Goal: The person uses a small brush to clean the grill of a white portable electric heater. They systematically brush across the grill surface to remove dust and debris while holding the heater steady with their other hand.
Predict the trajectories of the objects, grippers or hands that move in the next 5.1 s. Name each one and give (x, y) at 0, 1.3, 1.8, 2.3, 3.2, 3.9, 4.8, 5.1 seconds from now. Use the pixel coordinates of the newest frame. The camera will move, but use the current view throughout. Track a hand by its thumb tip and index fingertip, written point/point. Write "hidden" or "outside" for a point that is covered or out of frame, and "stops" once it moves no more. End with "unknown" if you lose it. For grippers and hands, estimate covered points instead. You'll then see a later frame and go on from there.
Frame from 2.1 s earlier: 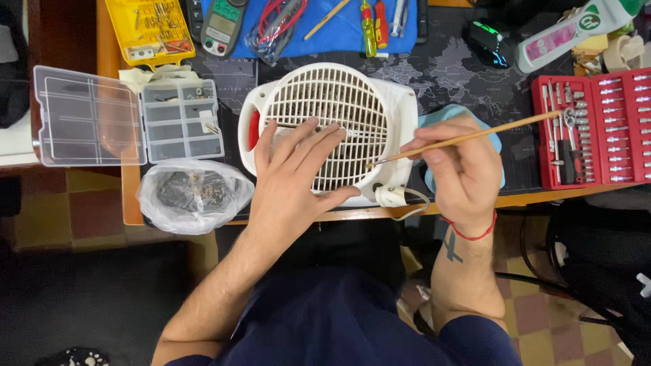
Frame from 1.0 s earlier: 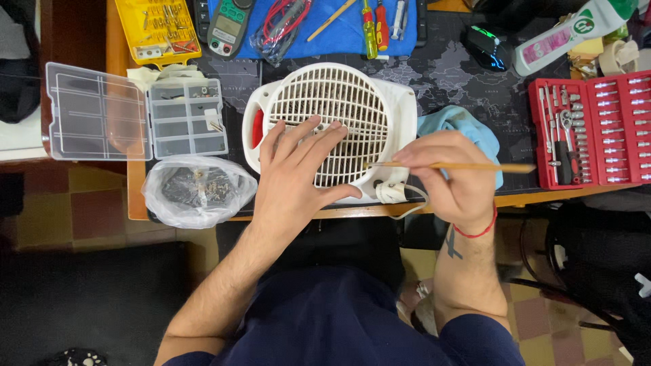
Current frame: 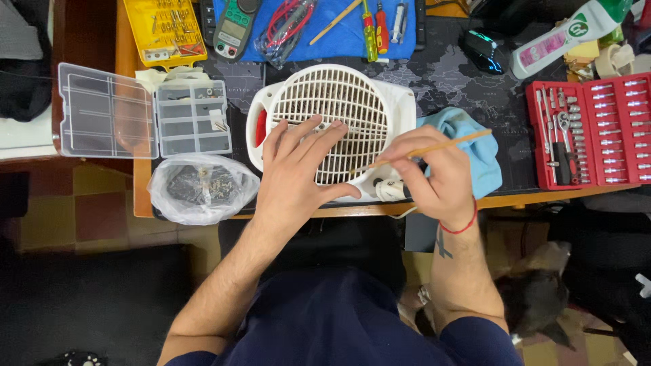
thin wooden-handled paintbrush: (423, 151) (392, 153) (465, 124) (452, 128) (465, 171) (434, 139) (320, 141) (339, 160)
left hand: (361, 195)/(344, 130) (344, 201)/(320, 121) (346, 189)/(318, 120) (366, 185)/(349, 129) (365, 183)/(349, 127) (340, 169)/(325, 126) (201, 182)/(204, 184) (188, 183)/(201, 173)
right hand: (396, 158)/(385, 155) (371, 156)/(358, 156) (426, 131)/(419, 132) (430, 140)/(414, 129) (439, 161)/(432, 171) (416, 140)/(414, 136) (301, 145)/(304, 143) (313, 159)/(318, 157)

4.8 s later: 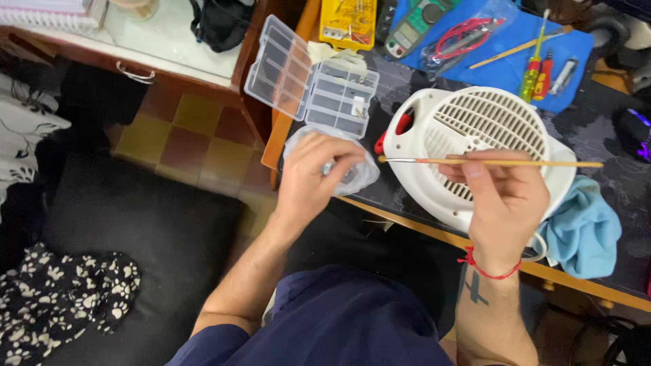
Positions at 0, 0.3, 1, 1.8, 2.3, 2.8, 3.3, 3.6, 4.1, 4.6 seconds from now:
thin wooden-handled paintbrush: (490, 163) (500, 186) (551, 191) (639, 216) (561, 239) (553, 272) (622, 241) (595, 230) (582, 237) (604, 257)
left hand: (361, 158)/(362, 160) (327, 153)/(342, 149) (336, 148)/(345, 143) (496, 207)/(523, 154) (498, 212)/(514, 149) (495, 209)/(509, 153) (496, 214)/(511, 156) stops
right hand: (469, 160)/(470, 159) (471, 177)/(475, 176) (521, 178)/(527, 173) (609, 208)/(589, 202) (545, 221)/(533, 211) (534, 238)/(532, 234) (597, 224)/(586, 221) (570, 214)/(558, 208) (554, 213)/(544, 209) (578, 231)/(576, 228)

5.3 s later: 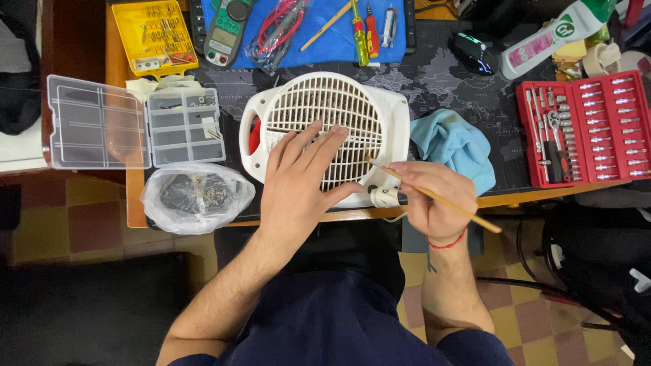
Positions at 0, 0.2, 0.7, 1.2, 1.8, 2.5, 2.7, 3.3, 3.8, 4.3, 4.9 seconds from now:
thin wooden-handled paintbrush: (432, 194) (410, 197) (410, 208) (456, 178) (442, 170) (456, 132) (426, 124) (329, 133) (316, 139) (368, 141) (474, 152)
left hand: (362, 186)/(345, 133) (361, 187)/(345, 133) (360, 186)/(345, 134) (360, 183)/(342, 129) (359, 182)/(341, 128) (353, 178)/(335, 125) (332, 174)/(315, 131) (239, 184)/(236, 180) (172, 193)/(195, 182) (181, 182)/(188, 166) (308, 166)/(307, 134)
right hand: (407, 178)/(403, 178) (391, 184)/(390, 178) (392, 189)/(394, 186) (436, 168)/(436, 165) (418, 162)/(415, 160) (454, 133)/(449, 127) (421, 125)/(424, 119) (314, 138)/(322, 135) (292, 144)/(300, 142) (346, 136)/(354, 136) (451, 145)/(449, 141)

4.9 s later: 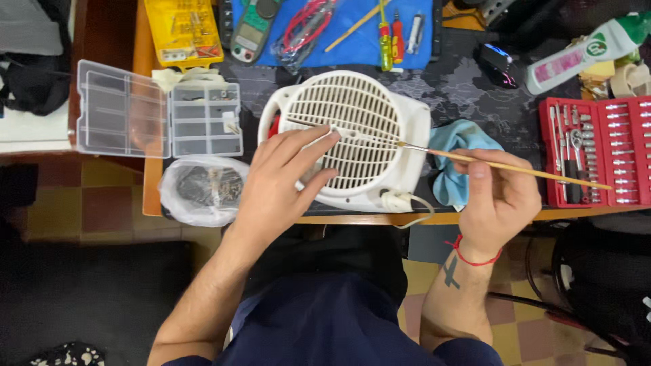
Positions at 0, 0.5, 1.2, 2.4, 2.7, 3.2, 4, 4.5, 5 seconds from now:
thin wooden-handled paintbrush: (503, 166) (499, 147) (493, 148) (481, 149) (473, 151) (486, 142) (471, 152) (449, 163) (470, 201)
left hand: (333, 168)/(336, 136) (378, 184)/(359, 121) (393, 183)/(368, 127) (388, 187)/(363, 128) (388, 187)/(365, 127) (388, 186)/(364, 128) (389, 195)/(365, 128) stops
right hand: (481, 157)/(478, 153) (478, 141)/(469, 135) (467, 144)/(458, 142) (461, 147)/(446, 146) (452, 147)/(439, 146) (450, 140)/(436, 142) (446, 154)/(429, 154) (419, 170)/(408, 168) (434, 184)/(433, 184)

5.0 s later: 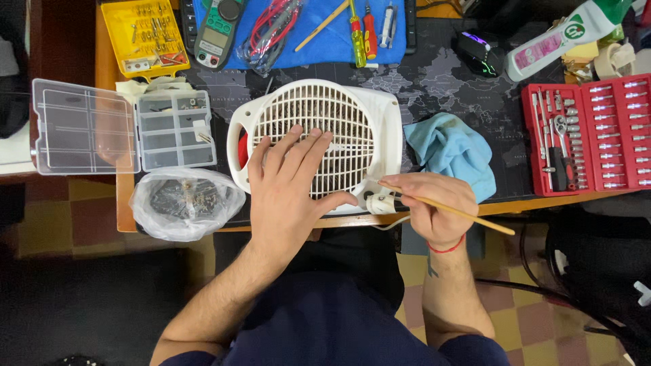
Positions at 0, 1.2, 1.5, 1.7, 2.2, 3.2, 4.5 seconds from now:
thin wooden-handled paintbrush: (439, 204) (445, 198) (411, 207) (407, 214) (424, 211) (433, 127) (416, 133)
left hand: (360, 200)/(329, 135) (359, 197)/(328, 135) (360, 196)/(329, 135) (361, 196)/(330, 136) (360, 196)/(329, 136) (346, 192)/(322, 136) (188, 199)/(178, 208)
right hand: (403, 188)/(402, 188) (419, 188)/(411, 184) (389, 195)/(385, 189) (383, 196)/(379, 190) (394, 191)/(394, 191) (428, 129)/(426, 125) (411, 134)/(420, 130)

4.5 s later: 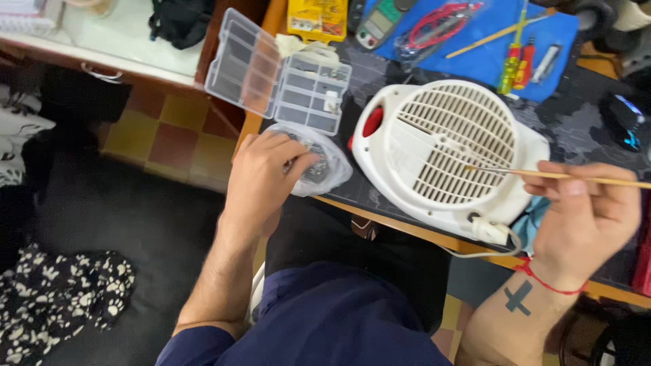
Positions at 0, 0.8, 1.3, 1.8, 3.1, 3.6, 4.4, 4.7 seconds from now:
thin wooden-handled paintbrush: (568, 177) outside (640, 207) (638, 224) (629, 230) (589, 191) (500, 176) (497, 172)
left hand: (317, 157)/(305, 162) (456, 194)/(468, 142) (472, 214)/(477, 145) (472, 216)/(477, 148) (475, 210)/(477, 143) (463, 196)/(467, 166) (318, 157)/(322, 160) (293, 156)/(307, 161)
right hand: (563, 176)/(573, 175) (626, 195)/(610, 192) (593, 195)/(579, 193) (587, 208)/(576, 200) (599, 216)/(593, 206) (562, 190)/(563, 184) (470, 173)/(476, 168) (481, 167)/(487, 163)

